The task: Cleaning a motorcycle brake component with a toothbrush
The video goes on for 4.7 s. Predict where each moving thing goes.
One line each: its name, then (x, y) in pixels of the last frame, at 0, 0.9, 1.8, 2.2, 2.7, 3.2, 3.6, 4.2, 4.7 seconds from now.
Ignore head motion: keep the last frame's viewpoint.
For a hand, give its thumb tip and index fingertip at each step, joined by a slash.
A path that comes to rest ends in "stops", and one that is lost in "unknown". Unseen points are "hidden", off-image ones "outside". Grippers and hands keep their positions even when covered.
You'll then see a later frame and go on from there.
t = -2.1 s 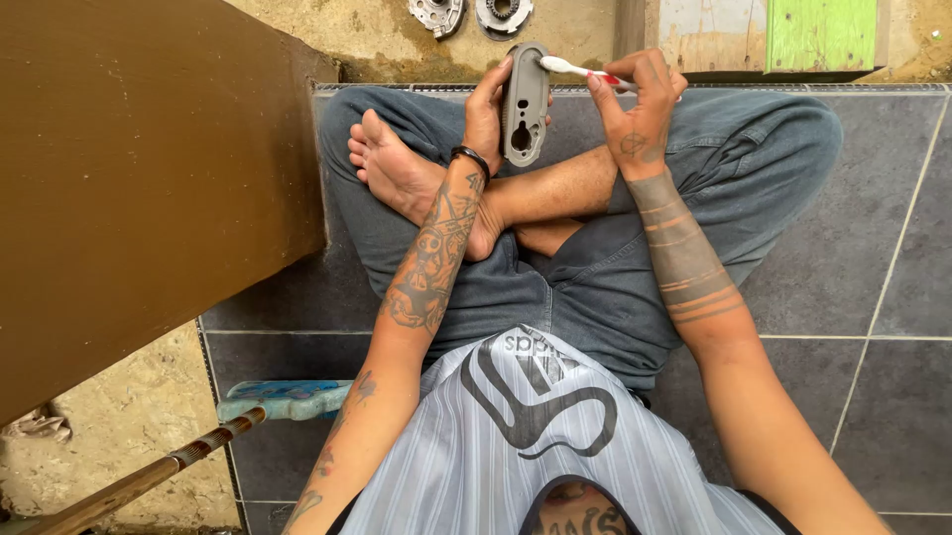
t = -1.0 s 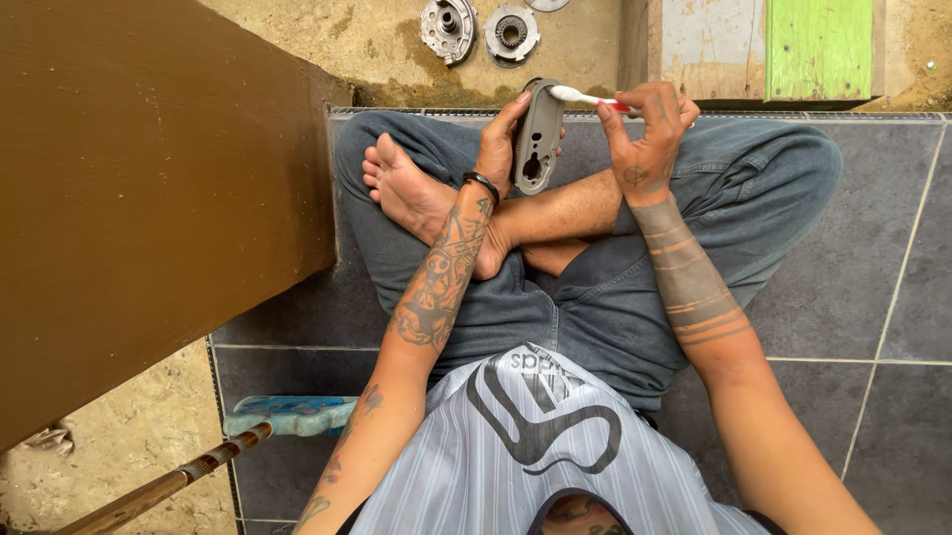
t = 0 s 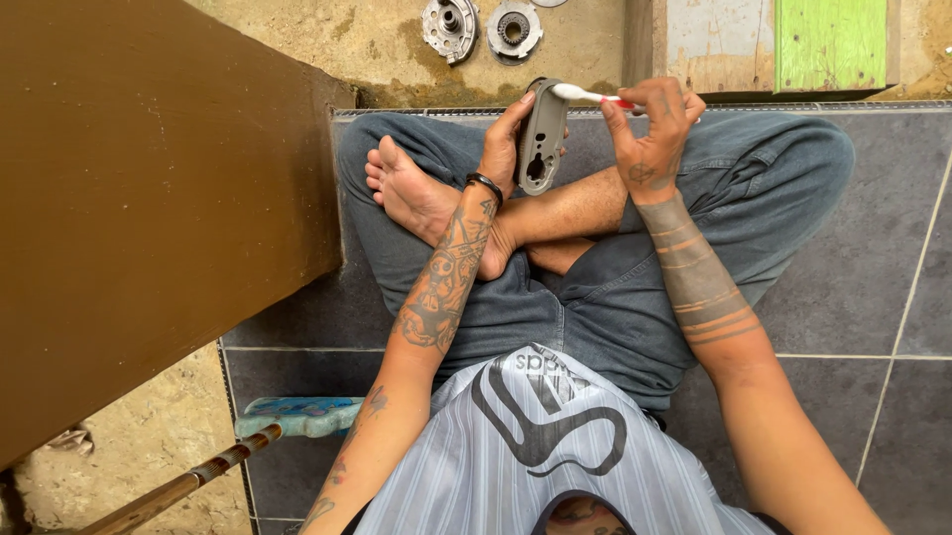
gray oval metal part with holes: (541, 137) (540, 137) (534, 130) (528, 128) stops
white and red toothbrush: (611, 100) (599, 112) (593, 117) (581, 131) (579, 131) (580, 130) (586, 123) (578, 133) (578, 131)
left hand: (528, 93)/(561, 103) (526, 91)/(572, 91) (511, 87)/(552, 82) (503, 84)/(544, 77) (498, 85)/(533, 75) stops
right hand: (604, 101)/(619, 98) (594, 112)/(607, 109) (582, 119)/(596, 117) (569, 136)/(584, 130) (569, 137)/(585, 132) (567, 136)/(585, 131) (575, 126)/(590, 122) (567, 137)/(580, 133) (568, 134)/(584, 132)

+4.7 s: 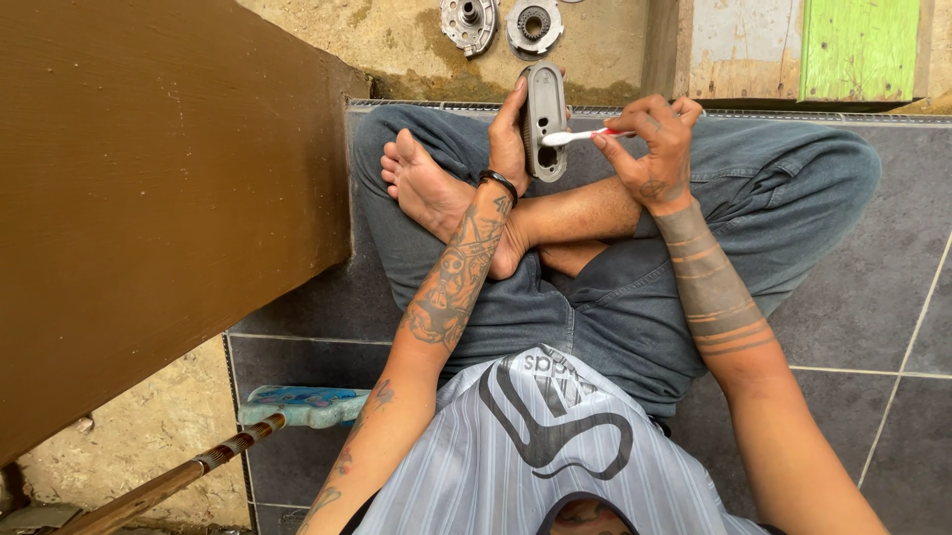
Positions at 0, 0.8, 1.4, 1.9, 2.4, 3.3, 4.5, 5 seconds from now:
white and red toothbrush: (602, 131) (606, 128) (603, 131) (605, 128) (607, 126) (607, 125) (615, 115) (601, 136)
right hand: (592, 134)/(608, 132) (595, 130)/(611, 128) (592, 132)/(609, 130) (593, 129)/(611, 128) (597, 130)/(613, 123) (595, 126)/(612, 125) (603, 117)/(621, 111) (588, 142)/(608, 129)

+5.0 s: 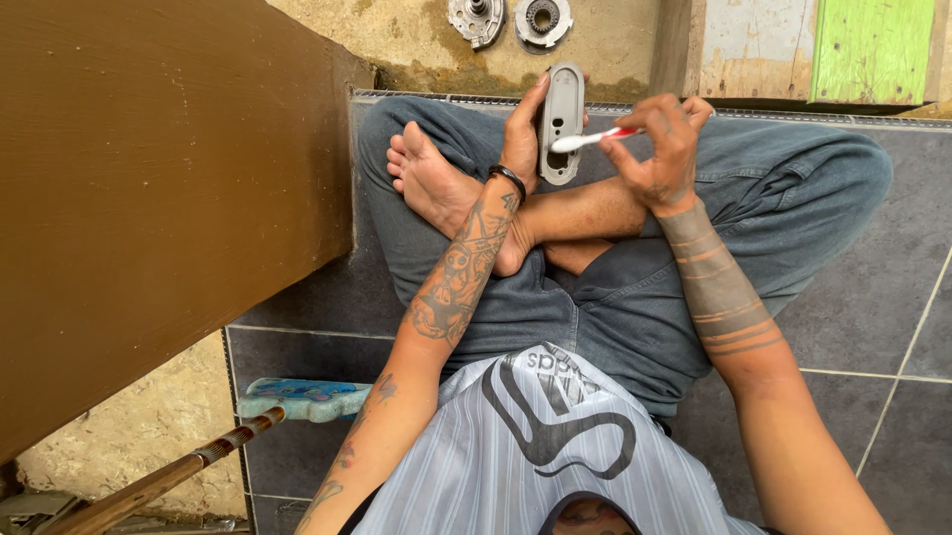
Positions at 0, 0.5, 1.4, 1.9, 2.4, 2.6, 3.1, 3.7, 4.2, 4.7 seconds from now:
gray oval metal part with holes: (562, 123) (562, 122) (555, 118) (544, 112) (537, 109) (535, 108) (534, 108) (547, 113) (559, 123) (568, 124)
white and red toothbrush: (613, 134) (614, 129) (612, 135) (610, 136) (607, 139) (612, 133) (612, 135) (599, 149) (602, 143) (611, 130)
left hand: (542, 76)/(589, 77) (544, 76)/(587, 75) (533, 74)/(571, 69) (517, 74)/(555, 65) (505, 72)/(547, 62) (502, 73)/(544, 61) (499, 71)/(543, 59) (522, 74)/(562, 65) (536, 73)/(582, 75) (555, 73)/(593, 81)
right hand: (600, 140)/(620, 127) (605, 136)/(624, 126) (598, 144)/(620, 135) (593, 144)/(615, 137) (594, 146)/(614, 136) (597, 140)/(619, 131) (595, 141)/(617, 134) (584, 158)/(607, 142) (585, 153)/(608, 138) (596, 139)/(618, 126)

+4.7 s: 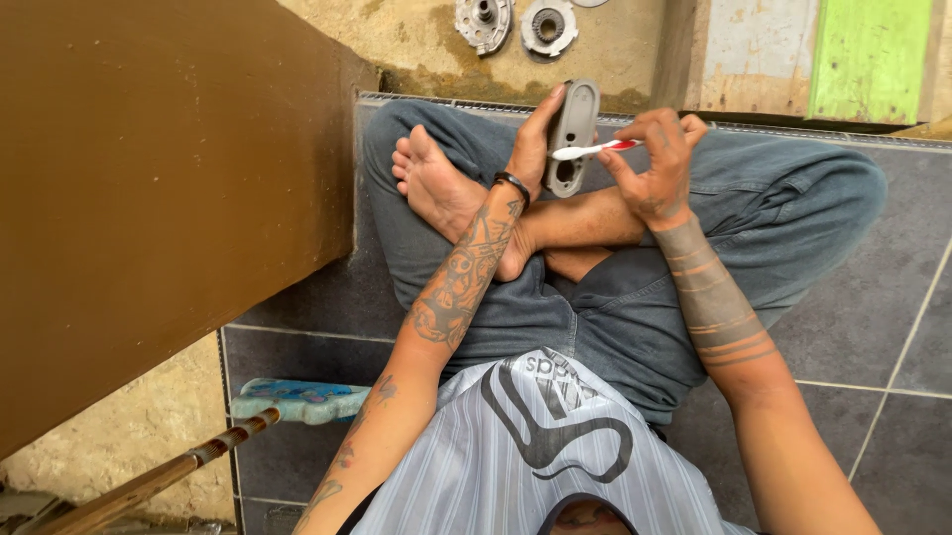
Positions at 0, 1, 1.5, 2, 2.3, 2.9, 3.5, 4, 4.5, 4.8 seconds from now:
white and red toothbrush: (613, 144) (645, 115) (633, 131) (643, 124) (647, 124) (644, 125) (645, 123) (640, 120) (630, 131) (632, 130)
left hand: (559, 87)/(596, 95) (574, 92)/(594, 119) (574, 102)/(597, 118) (569, 102)/(597, 129) (571, 107)/(594, 117) (567, 104)/(594, 123) (567, 101)/(596, 124) (567, 105)/(595, 126) (570, 104)/(595, 108) (565, 101)/(595, 115)
right hand: (599, 152)/(620, 140) (628, 115)/(647, 111) (610, 132)/(631, 125) (624, 123)/(643, 120) (627, 126)/(645, 122) (631, 121)/(644, 121) (632, 120)/(644, 121) (629, 117)/(641, 118) (612, 131)/(629, 127) (614, 132)/(629, 128)

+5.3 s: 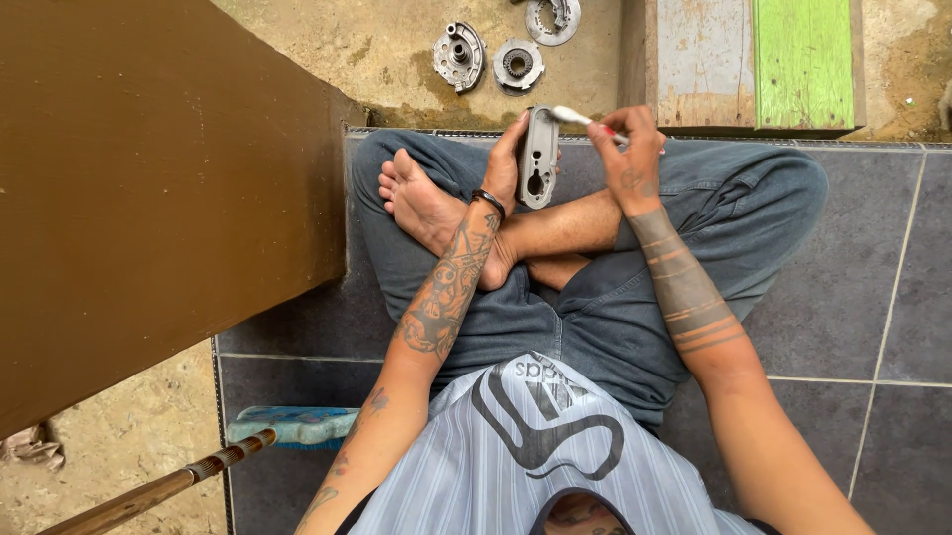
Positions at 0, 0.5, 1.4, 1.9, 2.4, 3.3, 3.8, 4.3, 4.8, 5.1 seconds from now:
gray oval metal part with holes: (538, 158) (540, 159) (479, 25) (499, 18) outside (479, 3) outside outside (489, 6) (482, 5)
white and red toothbrush: (599, 128) (586, 146) outside outside outside outside outside outside outside outside
left hand: (525, 113)/(555, 132) (531, 116)/(556, 122) outside outside outside outside outside outside outside outside
right hand: (593, 121)/(602, 126) (571, 146)/(584, 143) outside outside outside outside outside outside outside outside

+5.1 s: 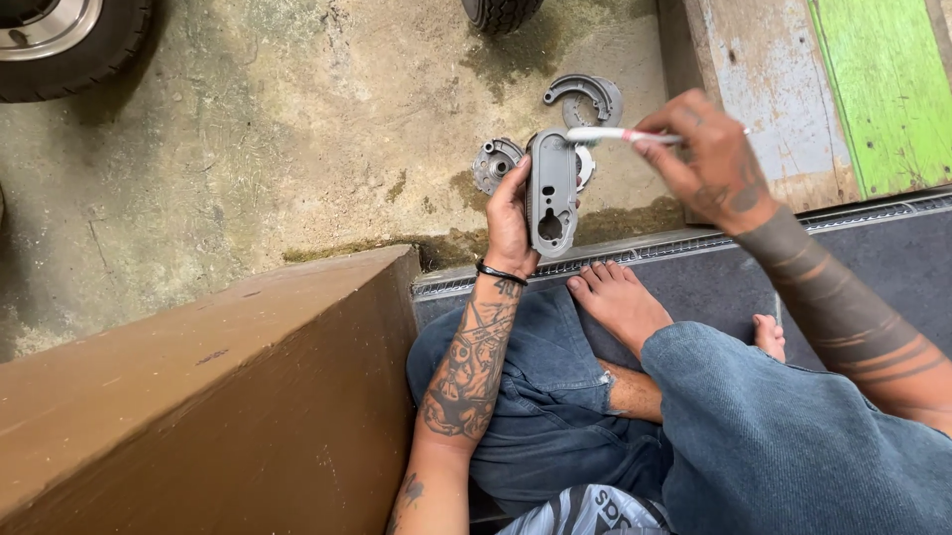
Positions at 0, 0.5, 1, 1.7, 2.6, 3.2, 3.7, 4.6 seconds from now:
white and red toothbrush: (631, 135) (619, 145) (596, 172) (610, 148) (602, 157) (589, 177) (586, 190) (603, 190)
left hand: (524, 161)/(554, 151) (520, 163)/(551, 154) (515, 162)/(545, 152) (520, 161)/(531, 138) (528, 164)/(528, 128) (521, 163)/(521, 132) (511, 164)/(512, 138) (513, 165)/(509, 147)
right hand: (638, 142)/(645, 132) (624, 150)/(632, 141) (601, 177)/(604, 163) (615, 154)/(621, 153) (607, 169)/(612, 160) (592, 189)/(598, 176) (592, 202)/(593, 189) (608, 204)/(612, 188)

